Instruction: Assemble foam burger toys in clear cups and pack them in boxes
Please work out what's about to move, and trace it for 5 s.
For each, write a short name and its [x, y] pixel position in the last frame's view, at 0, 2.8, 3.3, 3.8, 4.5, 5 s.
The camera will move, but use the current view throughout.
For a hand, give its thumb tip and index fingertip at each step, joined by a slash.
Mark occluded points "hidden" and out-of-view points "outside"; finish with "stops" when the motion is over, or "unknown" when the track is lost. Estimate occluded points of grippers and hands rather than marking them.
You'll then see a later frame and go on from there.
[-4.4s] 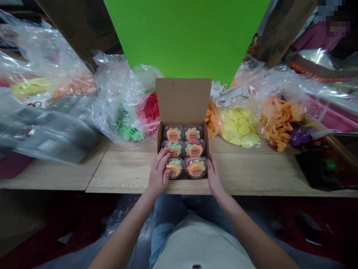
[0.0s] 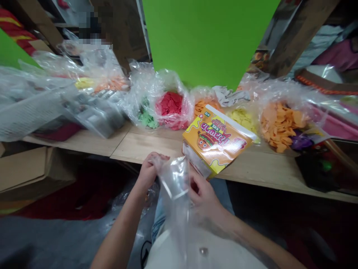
yellow display box filled with burger toys: [215, 142] [196, 154] [191, 166] [199, 165] stops
clear plastic wrapping bag: [176, 198] [197, 145] [193, 152] [199, 146] [203, 131] [204, 131]
right hand: [187, 180]/[185, 173] [210, 136]/[210, 136] [214, 142]/[215, 148] [223, 147]/[221, 147] [231, 117]/[232, 122] [233, 117]/[238, 125]

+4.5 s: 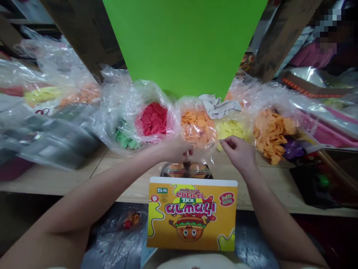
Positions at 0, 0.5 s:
left hand: [187, 162]/[189, 156] [199, 153]/[203, 138]
right hand: [223, 143]/[224, 147] [226, 145]/[232, 154]

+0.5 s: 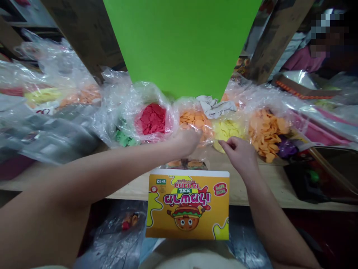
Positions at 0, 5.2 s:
yellow display box filled with burger toys: [188, 200] [186, 168]
left hand: [195, 149]/[200, 135] [153, 116]/[157, 119]
right hand: [220, 141]/[227, 150] [187, 200]/[179, 194]

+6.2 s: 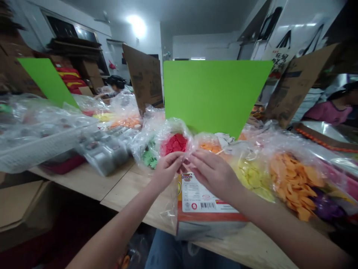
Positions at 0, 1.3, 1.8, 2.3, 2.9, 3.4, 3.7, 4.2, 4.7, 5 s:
yellow display box filled with burger toys: [210, 203] [210, 203] [210, 203] [210, 203] [210, 200] [209, 201] [209, 201] [209, 201] [203, 192] [208, 192]
clear plastic wrapping bag: [204, 194] [204, 195] [202, 194] [208, 194] [201, 208] [204, 208] [204, 208] [207, 198] [201, 189] [205, 189]
left hand: [185, 158]/[188, 157] [185, 165]/[194, 163] [174, 148]/[179, 150] [179, 141]/[176, 146] [169, 244]/[179, 240] [163, 243]/[176, 240] [152, 233]/[164, 234] [171, 213]/[168, 202] [169, 211]/[178, 201] [171, 214]/[181, 203]
right hand: [197, 172]/[189, 163] [192, 163]/[189, 157] unknown

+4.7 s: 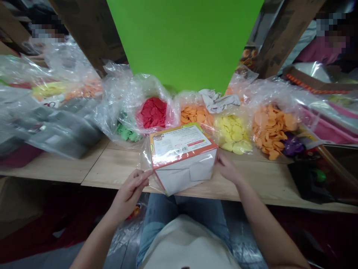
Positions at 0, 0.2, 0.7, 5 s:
yellow display box filled with burger toys: [182, 157] [186, 156] [183, 155] outside
clear plastic wrapping bag: [179, 155] [182, 155] [180, 153] outside
left hand: [145, 183]/[154, 172] [147, 185]/[157, 173] [153, 157]/[154, 157] outside
right hand: [215, 154]/[211, 149] [232, 139]/[221, 140] [211, 151]/[210, 146] unknown

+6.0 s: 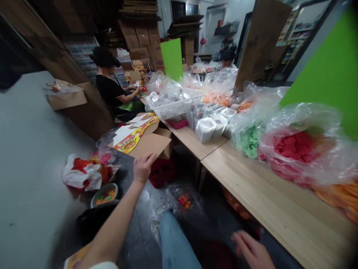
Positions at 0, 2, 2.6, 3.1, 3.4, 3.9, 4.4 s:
empty folding cardboard display box: [139, 142] outside [282, 173] outside outside [310, 216] [318, 214]
left hand: [153, 161]/[157, 156] outside [354, 192]/[327, 176] outside outside [317, 208]/[340, 187] outside/[348, 237]
right hand: [226, 226]/[223, 228] outside outside outside outside [322, 209]/[334, 197] outside

